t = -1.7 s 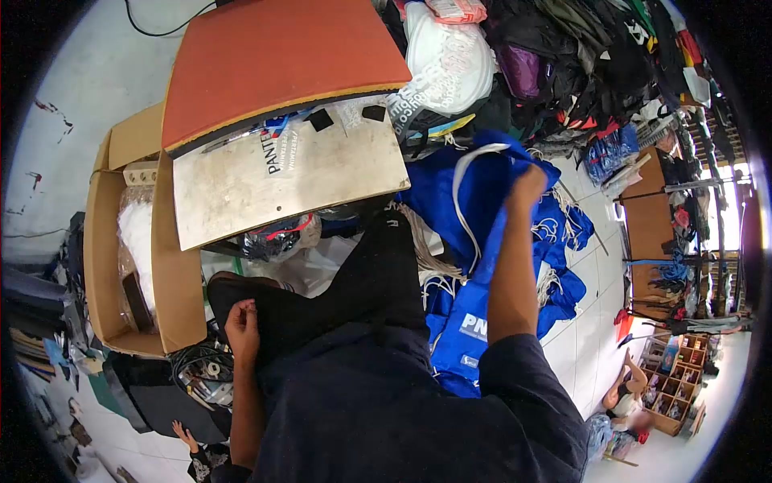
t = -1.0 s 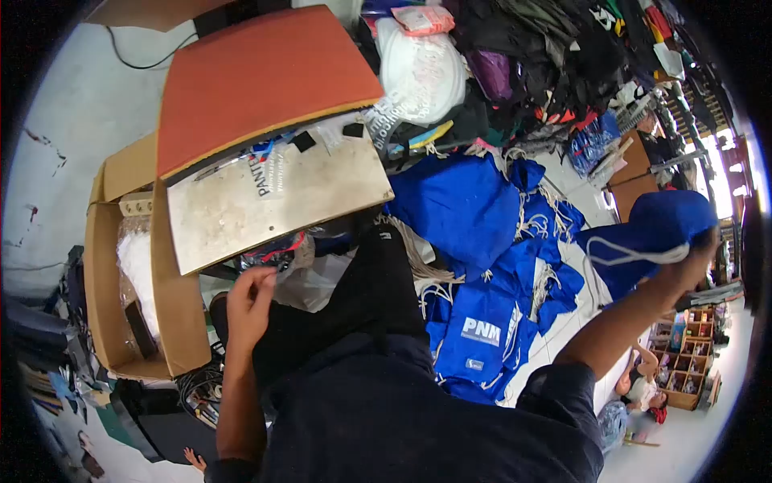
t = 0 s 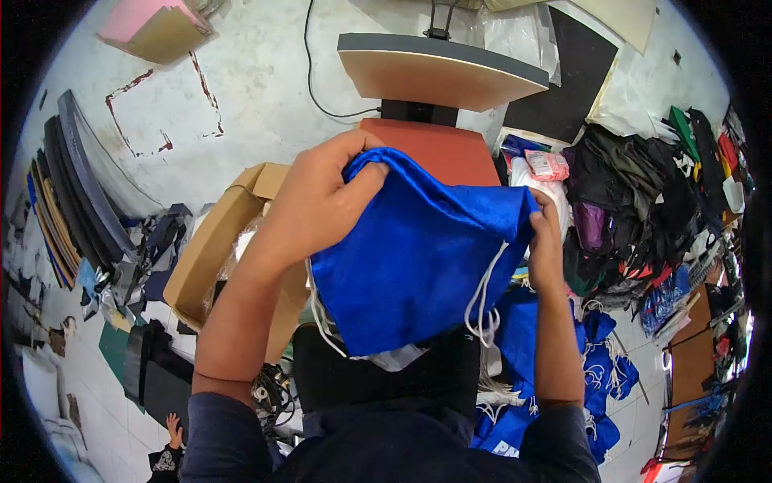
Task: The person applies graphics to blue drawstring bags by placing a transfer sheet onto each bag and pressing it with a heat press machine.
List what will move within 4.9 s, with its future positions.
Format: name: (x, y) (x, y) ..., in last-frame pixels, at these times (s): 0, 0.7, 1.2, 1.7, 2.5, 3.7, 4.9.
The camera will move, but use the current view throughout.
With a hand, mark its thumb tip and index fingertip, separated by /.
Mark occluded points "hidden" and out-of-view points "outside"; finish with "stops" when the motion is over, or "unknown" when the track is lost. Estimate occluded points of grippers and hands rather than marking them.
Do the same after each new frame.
blue drawstring bag: (410, 254) (360, 229) (415, 214) (441, 192) (412, 186) (414, 179) (414, 165)
left hand: (381, 166)/(384, 164) (358, 135)/(350, 135) (316, 163)/(317, 155) (322, 140)/(332, 140) (365, 122)/(363, 133) (369, 120)/(363, 114) (348, 222)/(340, 191)
right hand: (533, 213)/(525, 193) (451, 238)/(480, 196) (539, 173)/(530, 163) (553, 170)/(540, 163) (474, 138)/(477, 141) (469, 140)/(479, 147) (488, 239)/(506, 201)

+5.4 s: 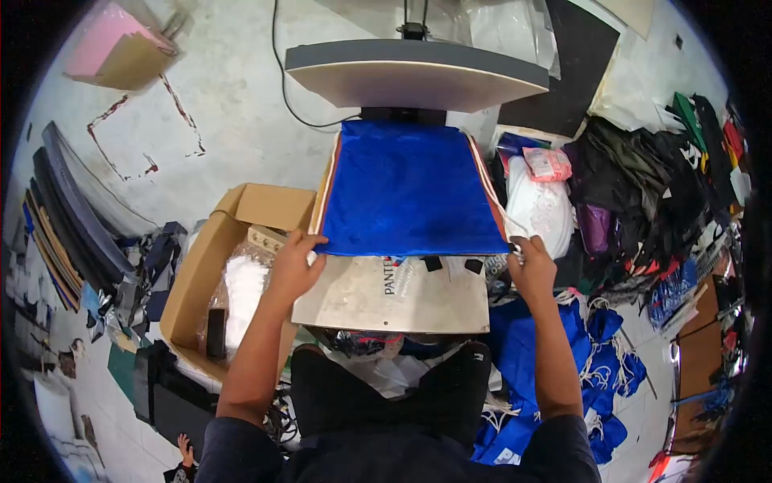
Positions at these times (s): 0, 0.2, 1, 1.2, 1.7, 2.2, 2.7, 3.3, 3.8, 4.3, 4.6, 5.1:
blue drawstring bag: (410, 193) (405, 191) (411, 214) (410, 220) (404, 210) (404, 201) (403, 195) (407, 193) (402, 194) (401, 191) (403, 192) (398, 197)
left hand: (321, 254)/(323, 237) (307, 237)/(312, 226) (337, 128)/(336, 132) (338, 129)/(336, 133) (357, 139)/(343, 126) (365, 166)/(347, 153) (325, 207)/(311, 205) (317, 227)/(316, 224) (299, 232)/(294, 224) (326, 247)/(318, 241) (328, 246)/(321, 237) (227, 288)/(225, 285)
right hand: (512, 258)/(512, 241) (508, 270)/(510, 235) (526, 302)/(538, 284) (530, 300)/(538, 285) (477, 201)/(486, 181) (457, 172)/(474, 159) (478, 202)/(489, 206) (484, 219)/(491, 207) (482, 221)/(491, 212) (488, 223)/(495, 215) (490, 228)/(496, 218) (497, 325)/(501, 318)

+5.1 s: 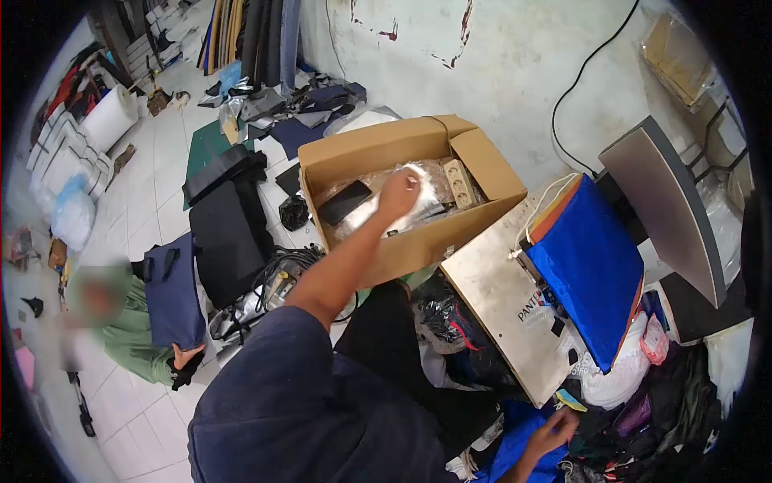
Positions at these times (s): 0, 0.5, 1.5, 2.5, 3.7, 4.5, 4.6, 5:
large PNM logo transfer sheet: hidden (409, 196) (458, 212) (629, 311) (606, 269) (606, 269) (606, 269) (607, 257)
left hand: (420, 187)/(418, 183) (398, 227)/(393, 207) (449, 220)/(465, 196) (532, 263)/(548, 254) (577, 201)/(566, 190) (581, 204)/(575, 185) (591, 218)/(587, 197) (587, 262)/(587, 227)
right hand: (560, 411)/(564, 409) (465, 427)/(472, 425) (471, 362)/(483, 346) (643, 334)/(640, 335) (633, 300)/(636, 309) (633, 298)/(642, 300) (631, 296)/(641, 294) (608, 280)/(618, 274)

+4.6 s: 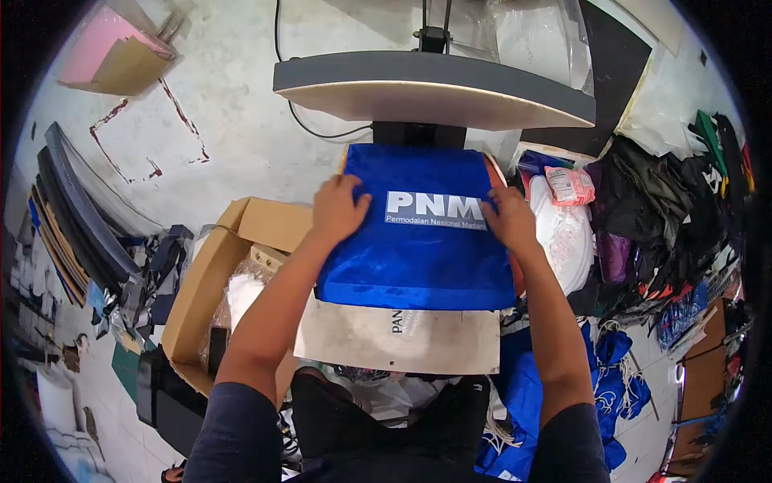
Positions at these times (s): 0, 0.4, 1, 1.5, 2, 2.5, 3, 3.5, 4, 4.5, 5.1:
large PNM logo transfer sheet: (435, 210) (425, 200) (424, 199) (420, 199) stops
left hand: (363, 197)/(346, 180) (394, 240)/(371, 205) (389, 232)/(371, 204) (376, 228)/(367, 205) (371, 230)/(367, 209) (368, 231)/(367, 210) (368, 230)/(367, 209) (369, 233)/(366, 212) (225, 263)/(222, 256) (259, 333)/(238, 324) (245, 358)/(234, 344)
right hand: (483, 209)/(493, 195) (438, 227)/(450, 204) (455, 229)/(470, 207) (459, 231)/(471, 209) (465, 235)/(474, 215) (465, 236)/(473, 216) (467, 237)/(474, 218) (463, 236)/(471, 216) (547, 267)/(549, 251) (515, 404)/(516, 402) (462, 408)/(464, 407)

